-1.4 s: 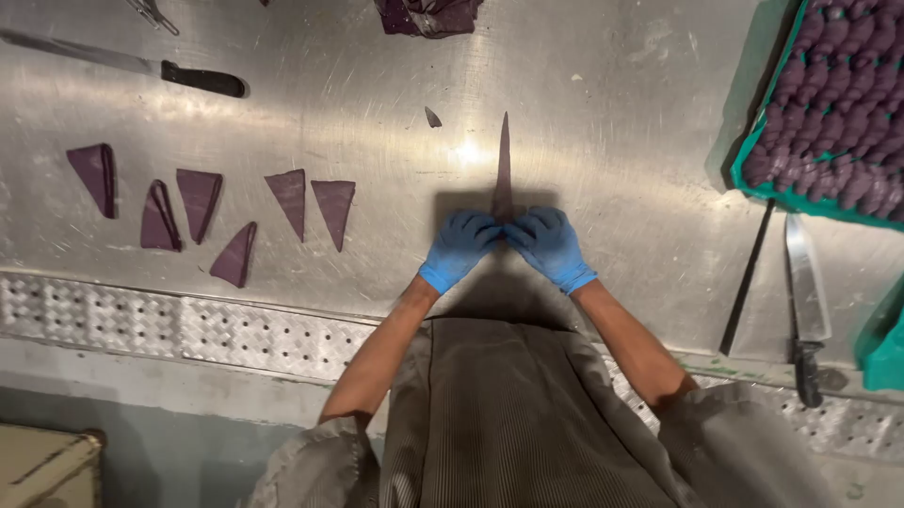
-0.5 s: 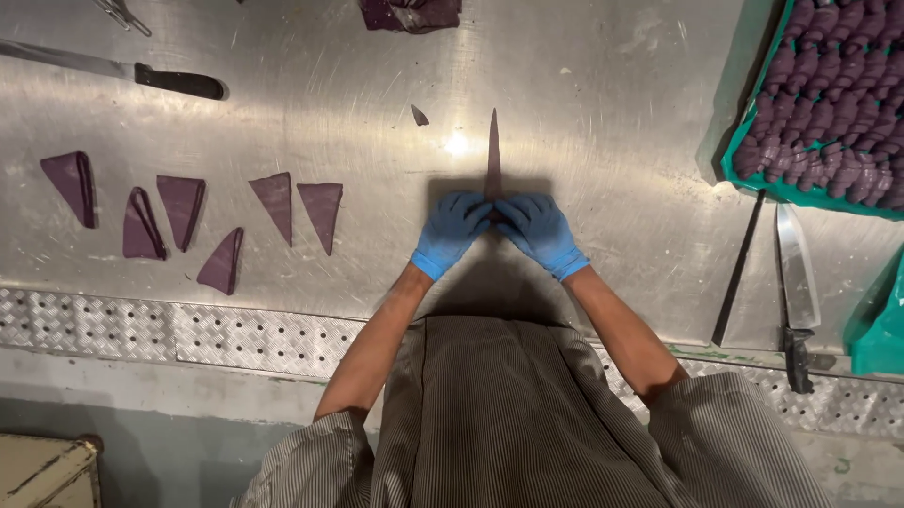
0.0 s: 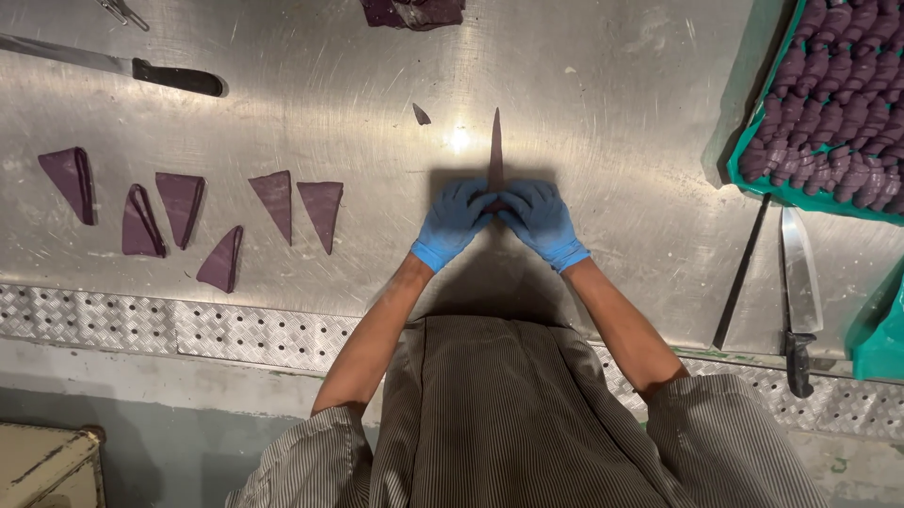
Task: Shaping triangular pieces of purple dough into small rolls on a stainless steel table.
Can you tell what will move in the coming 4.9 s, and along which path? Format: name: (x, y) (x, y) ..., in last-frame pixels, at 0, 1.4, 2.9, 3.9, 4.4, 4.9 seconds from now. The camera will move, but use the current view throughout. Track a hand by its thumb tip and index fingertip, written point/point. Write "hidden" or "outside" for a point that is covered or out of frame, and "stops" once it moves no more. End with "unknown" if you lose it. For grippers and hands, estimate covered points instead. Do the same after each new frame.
purple dough piece: (496, 186) (548, 210) (597, 236) (622, 156) outside outside
left hand: (489, 215)/(492, 194) (545, 227)/(552, 204) (591, 257)/(608, 216) (608, 151)/(575, 106) (573, 169)/(550, 121) (572, 172)/(552, 127)
right hand: (502, 215)/(503, 193) (566, 227)/(563, 161) (617, 243)/(630, 177) (636, 158)/(620, 150) outside outside

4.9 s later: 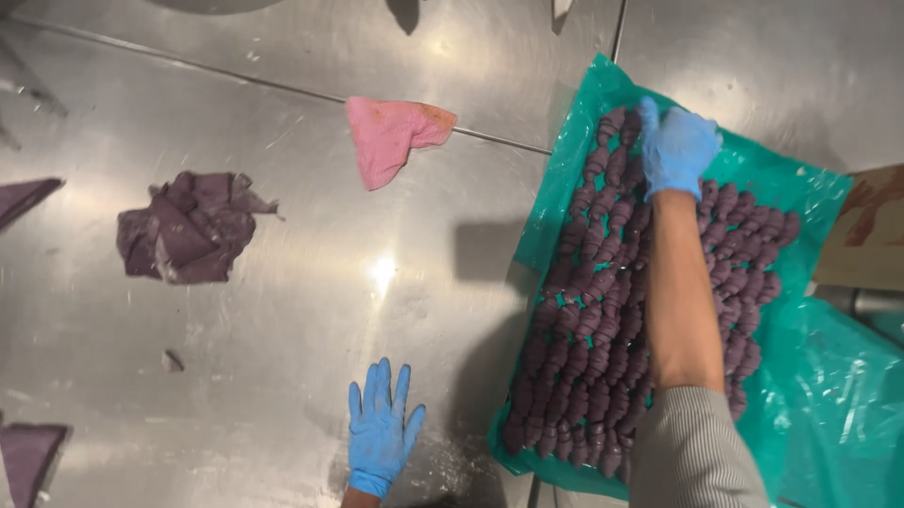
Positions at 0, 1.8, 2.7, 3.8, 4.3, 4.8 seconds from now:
purple dough piece: (28, 457) outside outside outside outside outside
left hand: (422, 406)/(405, 366) outside outside outside outside outside/(359, 496)
right hand: (646, 103)/(673, 127) outside outside (344, 406)/(341, 404) (349, 480)/(365, 440) outside

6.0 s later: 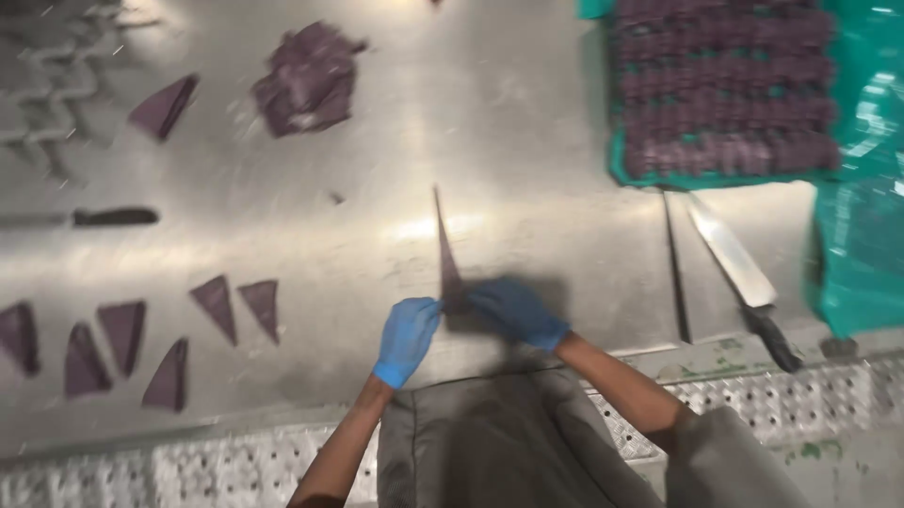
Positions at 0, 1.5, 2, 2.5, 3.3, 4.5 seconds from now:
left hand: (438, 312)/(438, 298) (449, 302)/(443, 287) (451, 312)/(448, 292) (449, 307)/(443, 288) (450, 297)/(447, 278) (449, 268)/(446, 240)
right hand: (477, 318)/(470, 303) (462, 309)/(463, 293) (466, 308)/(464, 290) (468, 299)/(462, 282) (461, 294)/(457, 273) (459, 266)/(464, 231)

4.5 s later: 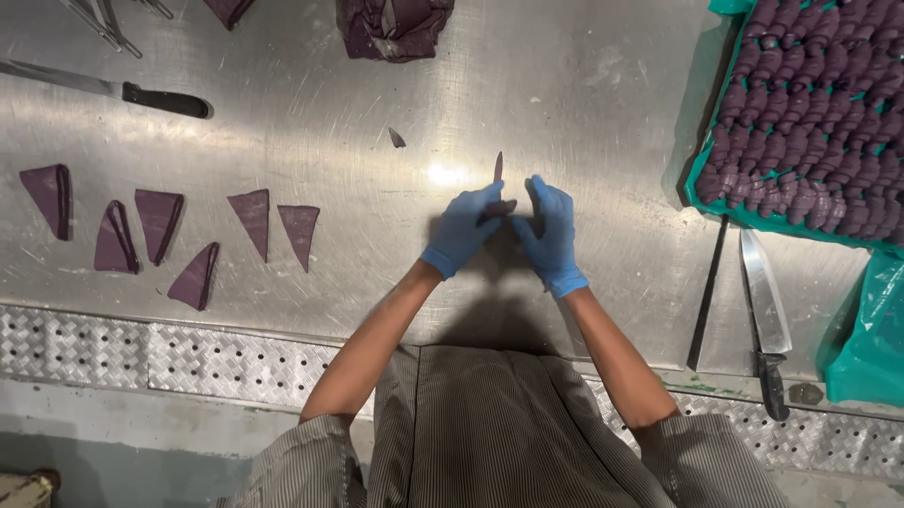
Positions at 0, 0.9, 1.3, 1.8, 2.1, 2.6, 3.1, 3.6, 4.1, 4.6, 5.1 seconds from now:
purple dough piece: (500, 206) (515, 222) (522, 237) (529, 246) (530, 246) (531, 246) (607, 233) outside outside outside hidden
purple dough piece: (299, 229) (299, 229) (299, 229) (299, 229) (299, 229) (299, 229) (299, 229) (299, 229) (299, 229) (299, 229) (331, 160)
left hand: (500, 216)/(505, 185) (507, 232)/(520, 202) (504, 242)/(523, 208) (522, 263)/(539, 236) (519, 258)/(535, 222) (531, 267)/(547, 242) (588, 232)/(615, 206) (627, 102)/(613, 47) (626, 128)/(619, 76) (587, 153)/(576, 156) (338, 161)/(324, 137)
right hand: (512, 216)/(531, 181) (532, 239)/(534, 183) (534, 253)/(538, 187) (545, 253)/(552, 189) (549, 252)/(558, 191) (550, 251)/(560, 193) (615, 240)/(630, 189) outside outside outside (616, 188)/(612, 185)

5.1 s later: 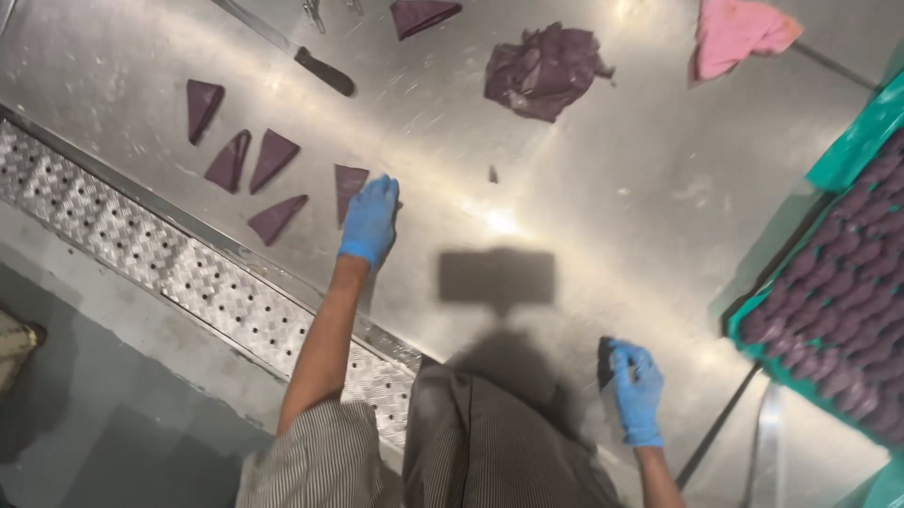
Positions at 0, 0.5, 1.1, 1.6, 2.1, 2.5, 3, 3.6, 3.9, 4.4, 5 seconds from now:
purple dough piece: (394, 209) (350, 221) (454, 322) (486, 349) (478, 349) (486, 331) (490, 324) (489, 322) (487, 332) (488, 331) (482, 327)
left hand: (395, 205)/(394, 181) (372, 210)/(367, 203) (441, 308)/(459, 302) (460, 352)/(467, 340) (461, 371)/(458, 335) (465, 394)/(482, 351) (463, 404)/(480, 359) (458, 386)/(484, 352) (443, 339)/(463, 337) (457, 345)/(462, 337) (447, 347)/(459, 337)
right hand: (618, 351)/(615, 346) (483, 346)/(487, 336) (472, 320)/(447, 305) (496, 332)/(478, 317) (488, 329)/(476, 318) (488, 315)/(477, 306) (525, 264)/(510, 262) (552, 277)/(559, 263) (483, 388)/(490, 364) (482, 363)/(487, 354) (471, 370)/(481, 352)

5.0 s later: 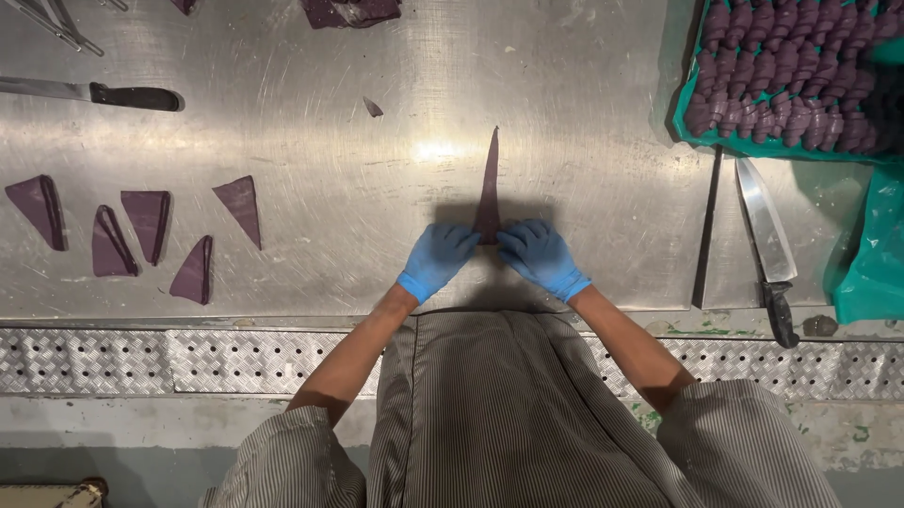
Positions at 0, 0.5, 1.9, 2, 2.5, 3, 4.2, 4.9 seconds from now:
purple dough piece: (487, 212) (490, 211) (494, 205) (493, 205) (491, 205) (493, 207) (512, 218) (515, 215)
left hand: (470, 250)/(474, 234) (483, 244)/(475, 236) (484, 238)/(484, 219) (486, 238)/(484, 215) (486, 235)/(485, 211) (492, 217)/(505, 189) (500, 229)/(506, 197) (510, 233)/(521, 200)
right hand: (503, 255)/(502, 234) (493, 243)/(503, 232) (496, 239)/(496, 220) (497, 238)/(496, 220) (494, 234)/(495, 213) (497, 222)/(510, 190) (526, 230)/(519, 178) (532, 228)/(525, 175)

